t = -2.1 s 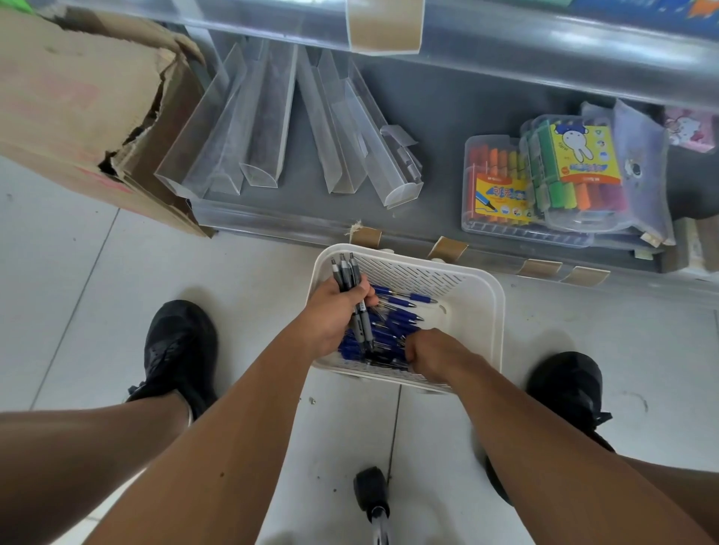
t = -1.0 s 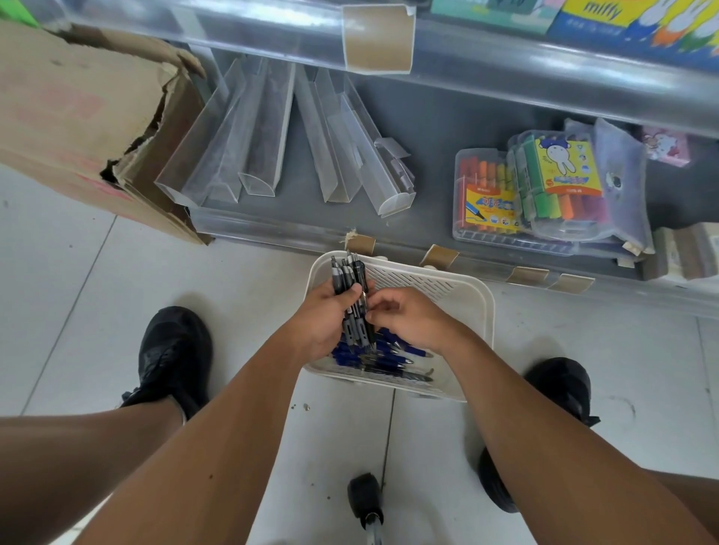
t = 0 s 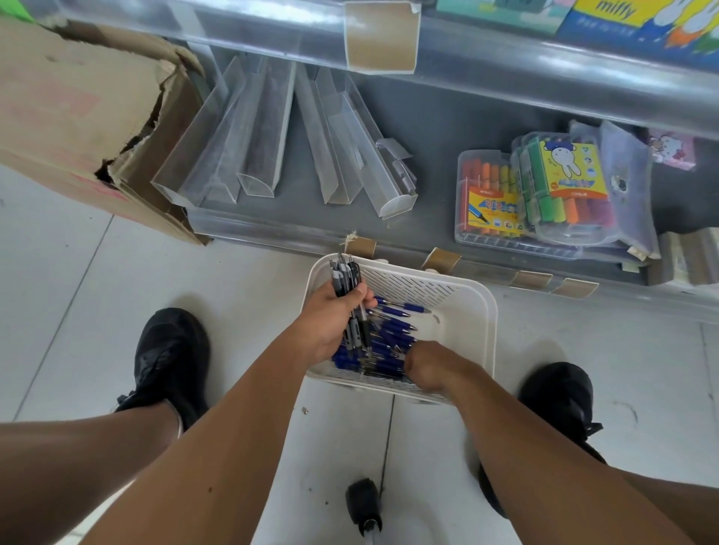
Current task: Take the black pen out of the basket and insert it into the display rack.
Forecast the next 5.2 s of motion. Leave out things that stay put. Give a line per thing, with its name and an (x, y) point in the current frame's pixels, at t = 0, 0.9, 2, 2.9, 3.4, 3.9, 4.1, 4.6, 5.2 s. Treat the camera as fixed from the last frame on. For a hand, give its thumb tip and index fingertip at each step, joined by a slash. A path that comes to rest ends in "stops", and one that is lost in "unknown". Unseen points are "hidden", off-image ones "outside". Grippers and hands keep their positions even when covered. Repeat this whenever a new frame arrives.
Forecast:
bunch of black and grey pens: (351, 301) (342, 287) outside hidden hidden hidden hidden hidden hidden
left hand: (362, 284)/(370, 288) (356, 263)/(361, 263) outside unknown
right hand: (407, 374)/(405, 375) (388, 330)/(383, 327) outside unknown

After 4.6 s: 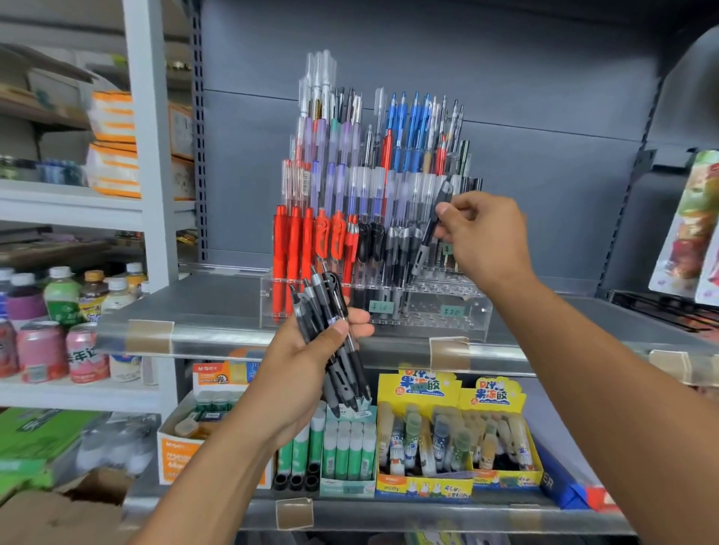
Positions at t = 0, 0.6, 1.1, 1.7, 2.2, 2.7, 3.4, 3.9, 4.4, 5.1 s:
bunch of black and grey pens: (330, 340) (339, 344) (337, 349) (328, 350) (318, 349) (323, 349) (322, 350) (325, 355) (338, 364) (350, 371)
black pen with grey grip: (431, 228) (412, 271) hidden hidden hidden hidden hidden hidden hidden hidden
glossy black pen: hidden hidden (359, 334) (377, 297) (383, 231) (384, 229) (374, 267) stops
black pen with grey grip: hidden hidden hidden hidden hidden hidden hidden (343, 333) (370, 322) (392, 312)
left hand: (341, 323)/(361, 315) (353, 326)/(368, 316) (351, 323)/(366, 311) (345, 330)/(358, 306) (337, 327)/(349, 300) (341, 329)/(353, 302) (340, 326)/(352, 299) (345, 331)/(365, 314) (358, 340)/(373, 324) (369, 347)/(384, 323)
right hand: (445, 200)/(442, 215) (418, 248)/(423, 259) (370, 287)/(369, 295) (379, 261)/(384, 273) (397, 196)/(396, 208) (393, 191)/(401, 211) (372, 242)/(385, 254) (348, 275)/(345, 293) (372, 294)/(379, 302) (402, 280)/(402, 283)

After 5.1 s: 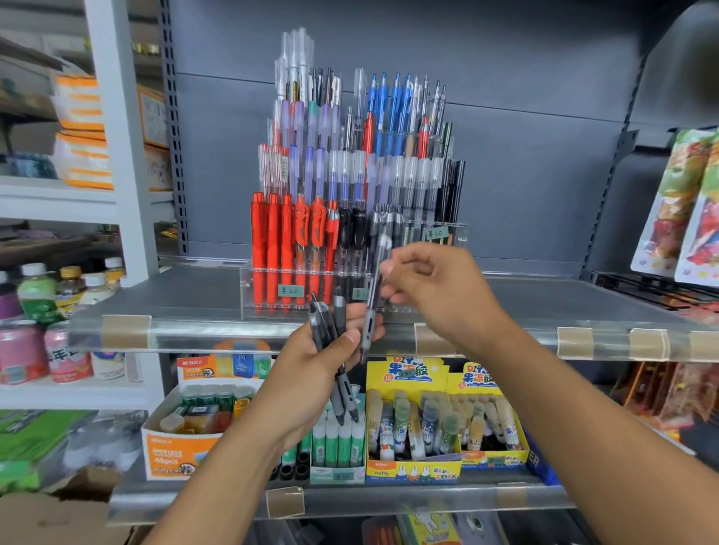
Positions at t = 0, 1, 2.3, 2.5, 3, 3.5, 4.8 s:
black pen with grey grip: (374, 298) (404, 242) hidden hidden hidden hidden hidden
black pen with grey grip: hidden hidden (372, 323) (370, 327) (402, 279) (430, 213) (418, 219)
left hand: (352, 334)/(367, 310) (358, 326)/(374, 319) (359, 334)/(379, 318) (359, 332)/(375, 317) (358, 329)/(377, 304) (361, 323)/(378, 299) (354, 320)/(371, 296)
right hand: (383, 265)/(383, 268) (417, 203)/(416, 220) (377, 283)/(374, 290) (376, 291)/(374, 291) (412, 247)/(413, 256) (451, 175)/(445, 188) (433, 183)/(441, 207)

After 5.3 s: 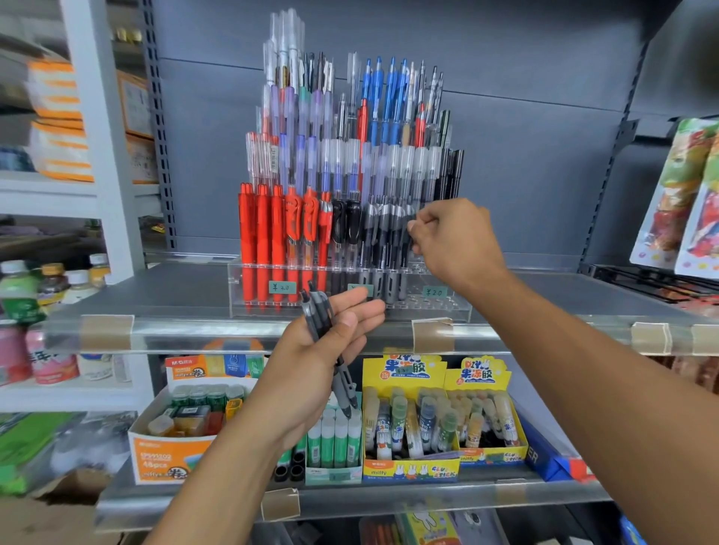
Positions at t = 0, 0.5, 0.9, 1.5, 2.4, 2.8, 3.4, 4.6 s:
black pen with grey grip: (408, 253) (418, 207) (410, 234) (404, 250) hidden hidden hidden hidden
black pen with grey grip: hidden hidden hidden hidden (358, 320) (368, 315) (421, 206) (395, 254)
left hand: (349, 316)/(367, 292) (352, 318)/(370, 294) (351, 320)/(368, 296) (354, 322)/(371, 297) (358, 326)/(376, 303) (355, 327)/(378, 312) (352, 322)/(369, 297) (354, 323)/(371, 297)
right hand: (415, 217)/(421, 239) (434, 169)/(433, 192) (417, 200)/(421, 219) (418, 223)/(420, 237) (358, 274)/(350, 269) (369, 272)/(370, 263) (438, 159)/(431, 172) (403, 212)/(398, 207)

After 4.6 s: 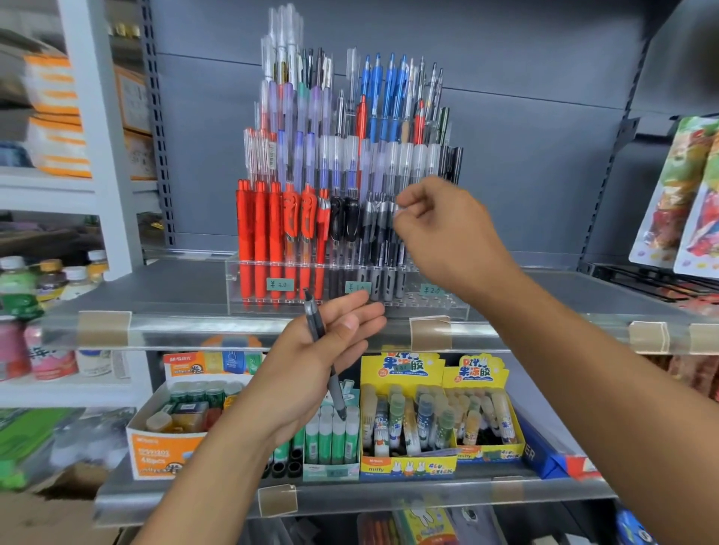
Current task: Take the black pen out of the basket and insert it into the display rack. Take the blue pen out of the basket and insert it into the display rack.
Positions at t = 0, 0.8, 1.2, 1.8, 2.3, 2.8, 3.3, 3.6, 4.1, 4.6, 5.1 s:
black pen with grey grip: hidden (360, 299) (419, 212) (415, 219) (406, 249) (403, 250) (403, 250) (403, 250) hidden hidden hidden
left hand: (351, 321)/(369, 294) (357, 328)/(370, 301) (334, 311)/(359, 294) (323, 298)/(359, 291) (325, 296)/(362, 291) (335, 315)/(356, 299) (356, 416)/(367, 417) (343, 521)/(357, 524) outside outside outside
right hand: (400, 210)/(396, 205) (353, 250)/(363, 258) (433, 163)/(436, 171) (424, 173)/(427, 187) (409, 214)/(417, 230) (425, 254)/(427, 251) (388, 440)/(381, 436) (379, 529)/(376, 527) outside outside outside

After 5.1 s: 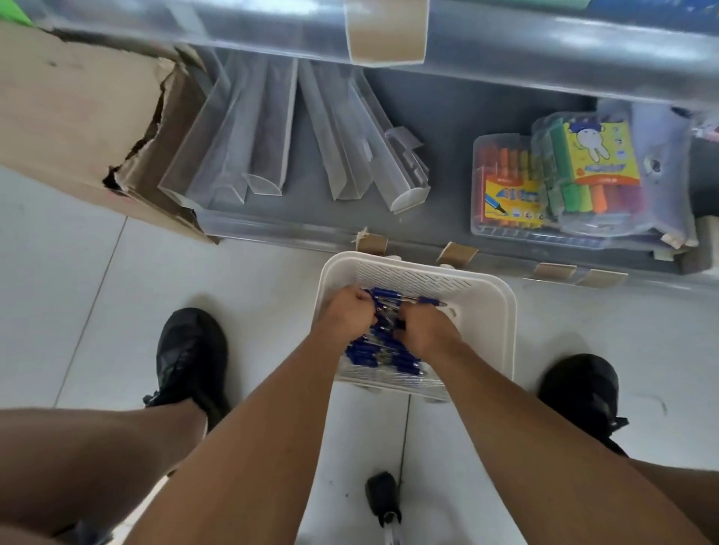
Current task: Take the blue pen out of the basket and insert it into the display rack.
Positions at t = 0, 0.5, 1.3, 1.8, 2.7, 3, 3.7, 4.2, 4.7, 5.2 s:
bunch of blue pens: (383, 324) (372, 310) (368, 312) (367, 313) (371, 308) (368, 312) (368, 316) (366, 314) (370, 310) (371, 316)
left hand: (366, 306)/(378, 311) (379, 304)/(383, 311) (379, 312)/(378, 303) (380, 320)/(382, 306) (383, 308)/(391, 299) (374, 307)/(383, 297) (377, 313)/(381, 302) (375, 310)/(379, 300) (384, 308)/(389, 299) (384, 310)/(384, 301)
right hand: (397, 331)/(398, 324) (395, 342)/(389, 335) (411, 332)/(411, 302) (411, 334)/(409, 316) (390, 336)/(378, 326) (413, 315)/(403, 310) (417, 322)/(409, 309) (417, 322)/(408, 319) (392, 340)/(382, 337) (408, 324)/(401, 315)

